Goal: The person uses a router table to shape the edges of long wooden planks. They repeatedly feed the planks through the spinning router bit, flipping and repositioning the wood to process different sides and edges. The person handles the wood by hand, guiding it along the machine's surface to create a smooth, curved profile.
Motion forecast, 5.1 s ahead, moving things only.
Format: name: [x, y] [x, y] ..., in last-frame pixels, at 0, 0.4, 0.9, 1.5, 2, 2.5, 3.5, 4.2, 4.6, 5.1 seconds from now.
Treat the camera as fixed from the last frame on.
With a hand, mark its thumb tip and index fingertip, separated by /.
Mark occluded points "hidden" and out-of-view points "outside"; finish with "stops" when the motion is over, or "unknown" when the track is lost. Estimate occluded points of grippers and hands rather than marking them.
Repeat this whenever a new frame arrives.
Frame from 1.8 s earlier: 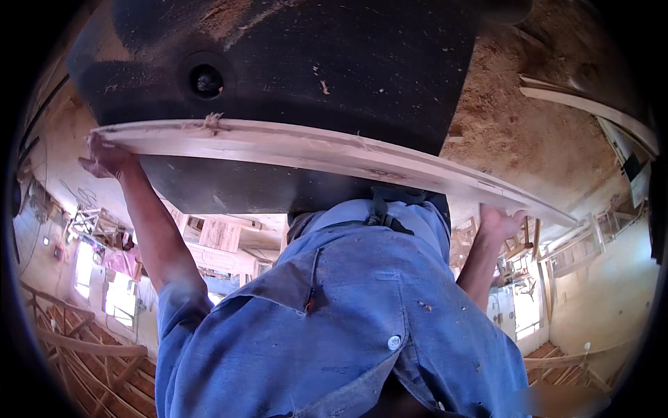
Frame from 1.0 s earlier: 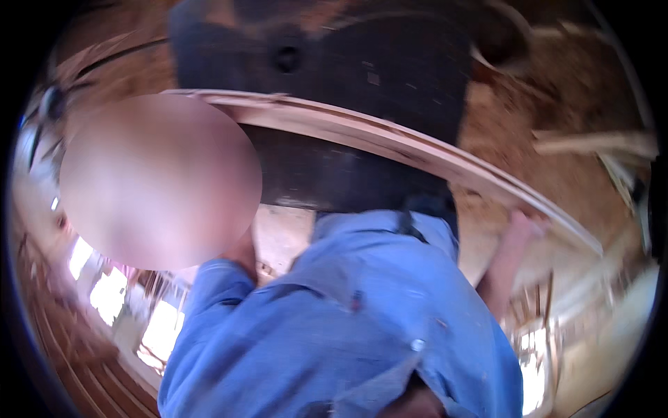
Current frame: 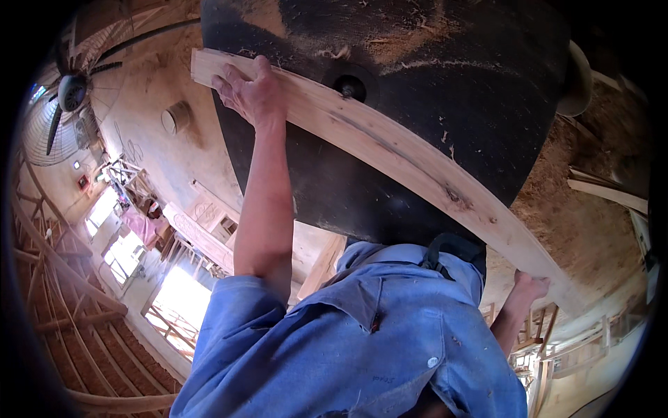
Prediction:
curved wooden plank with dark knots: [402, 157] [397, 156] [421, 167] [405, 158] [393, 149] [408, 161] [385, 160] [373, 142] [367, 137] [359, 134]
left hand: [262, 57]/[224, 66] [239, 54]/[209, 62] [289, 74]/[253, 77] [249, 64]/[219, 72] [229, 67]/[206, 74] [269, 74]/[235, 81] unknown
right hand: [550, 273]/[546, 256] [546, 267]/[541, 247] [559, 280]/[555, 264] [557, 266]/[550, 245] [560, 265]/[555, 247] [568, 273]/[565, 259] [555, 262]/[549, 244] [551, 252]/[544, 235] [549, 242]/[540, 224] [547, 240]/[533, 225]

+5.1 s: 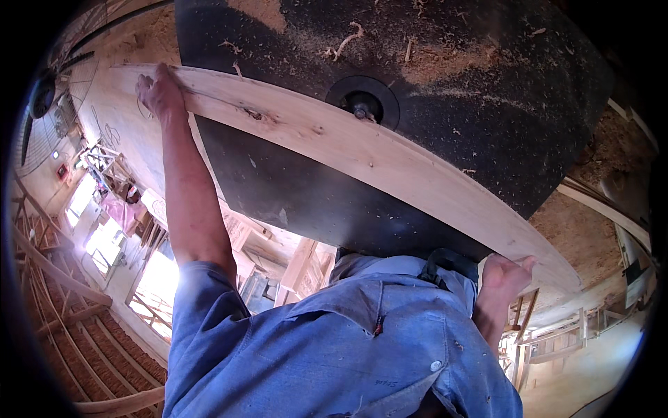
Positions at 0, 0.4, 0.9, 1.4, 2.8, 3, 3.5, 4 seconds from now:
curved wooden plank with dark knots: [344, 141] [340, 136] [332, 133] [332, 142] [323, 126] [318, 125] [313, 125] [304, 124]
left hand: [161, 63]/[145, 76] [160, 63]/[145, 77] [158, 69]/[139, 87] [215, 89]/[184, 107] [220, 81]/[180, 101] [218, 79]/[179, 99] [204, 78]/[170, 98] [171, 78]/[155, 100]
right hand: [535, 257]/[523, 237] [533, 254]/[520, 235] [536, 252]/[522, 234] [569, 252]/[565, 239] [600, 263]/[595, 257] [598, 263]/[594, 255] [594, 262]/[589, 253] [588, 248]/[583, 239]

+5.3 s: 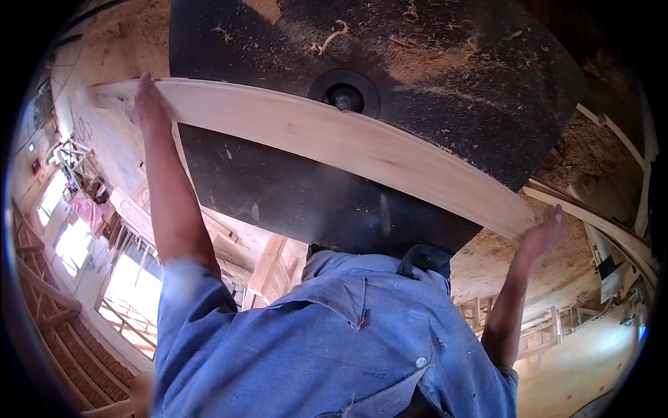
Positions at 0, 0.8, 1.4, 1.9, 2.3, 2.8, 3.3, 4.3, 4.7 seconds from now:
curved wooden plank with dark knots: [277, 119] [258, 118] [257, 133] [249, 151] [259, 171] [258, 184] [264, 195] [262, 329] outside
left hand: [149, 75]/[140, 91] [156, 85]/[149, 108] [141, 126]/[147, 125] [147, 165]/[154, 162] [164, 195]/[164, 193] [173, 212]/[175, 206] [181, 228]/[189, 225] [172, 275]/[162, 255] [212, 361]/[194, 341]
right hand: [561, 216]/[558, 205] [566, 208]/[577, 204] [562, 172]/[586, 168] [530, 131]/[563, 103] [476, 101]/[508, 62] [434, 96]/[458, 45] [391, 108]/[402, 52] [498, 246]/[523, 225] [424, 321]/[446, 320]

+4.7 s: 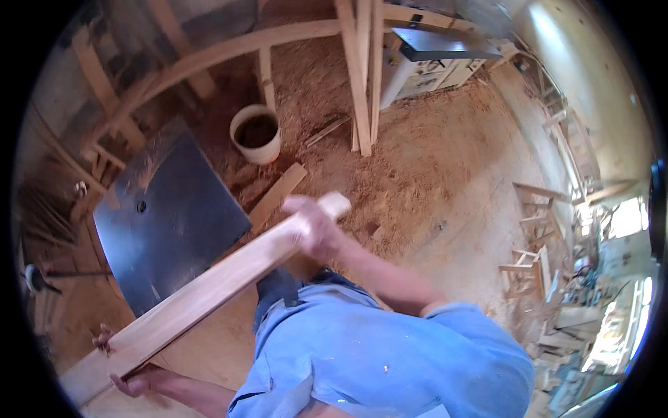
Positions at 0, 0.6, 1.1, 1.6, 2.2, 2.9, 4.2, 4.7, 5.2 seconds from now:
curved wooden plank with dark knots: [183, 310] [358, 83] [415, 51] [430, 72] [425, 60] [407, 76] stops
curved pale wooden plank: [353, 73] [353, 73] [353, 73] [353, 73] [312, 30] [209, 146] [213, 224] [254, 221] [256, 226]
left hand: [114, 377]/[98, 341] [377, 132]/[373, 115] [420, 81]/[416, 76] [359, 32]/[341, 34] [353, 24]/[333, 19] [285, 99]/[247, 127] [114, 228]/[104, 231] [150, 208]/[137, 215] [161, 207]/[147, 215]
right hand: [288, 234]/[287, 207] [366, 222]/[378, 179] [415, 133]/[435, 115] [435, 124]/[443, 117] [427, 107]/[435, 100] [332, 133]/[327, 127] [253, 174]/[272, 175] [329, 168]/[342, 170] [340, 164]/[355, 167]

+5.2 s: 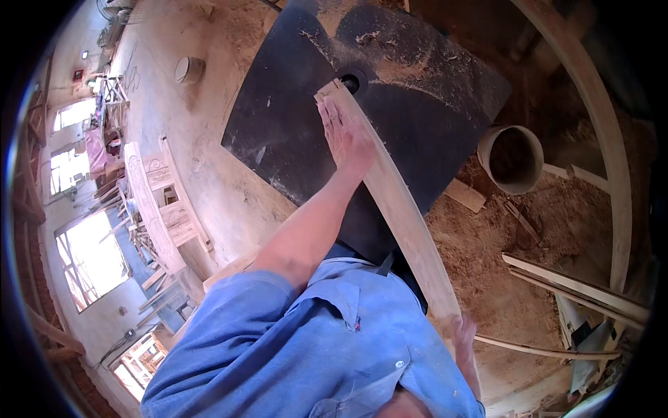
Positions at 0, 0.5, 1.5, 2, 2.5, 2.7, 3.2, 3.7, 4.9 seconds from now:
curved pale wooden plank: [397, 204] [392, 200] [359, 132] [353, 121] [382, 163] [379, 157] [351, 113] [343, 104] [282, 128]
left hand: [355, 121]/[334, 102] [347, 110]/[326, 91] [281, 36]/[274, 30] [277, 15]/[261, 12] [334, 68]/[307, 57] [321, 61]/[298, 52] [258, 45]/[243, 44] [258, 43]/[238, 47] [193, 143]/[197, 149]
right hand: [456, 316]/[458, 319] [457, 311]/[458, 315] [403, 234]/[412, 208] [381, 188]/[389, 161] [485, 291]/[496, 286] [486, 280]/[503, 276] [474, 174]/[506, 171] [481, 169]/[512, 165] [401, 80]/[424, 57]

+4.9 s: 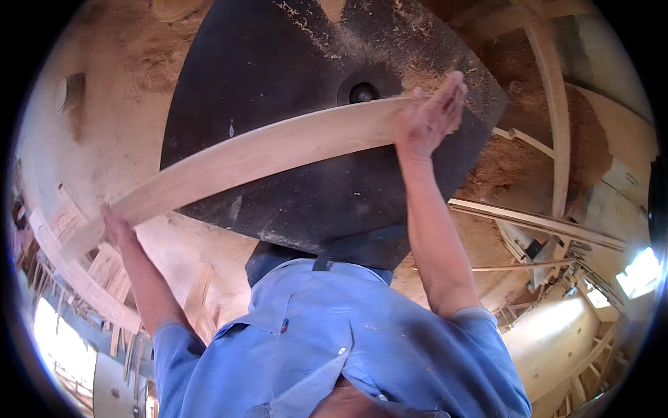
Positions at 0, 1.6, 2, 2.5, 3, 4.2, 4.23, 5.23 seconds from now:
curved pale wooden plank: [245, 157] outside [502, 328] [379, 228] [396, 204] [397, 209] [397, 209] [362, 178]
right hand: [420, 91]/[460, 76] outside [509, 407]/[520, 394] [442, 295]/[434, 280] [447, 266]/[440, 254] [450, 275]/[443, 266] [452, 276]/[444, 266] [457, 277]/[448, 269]

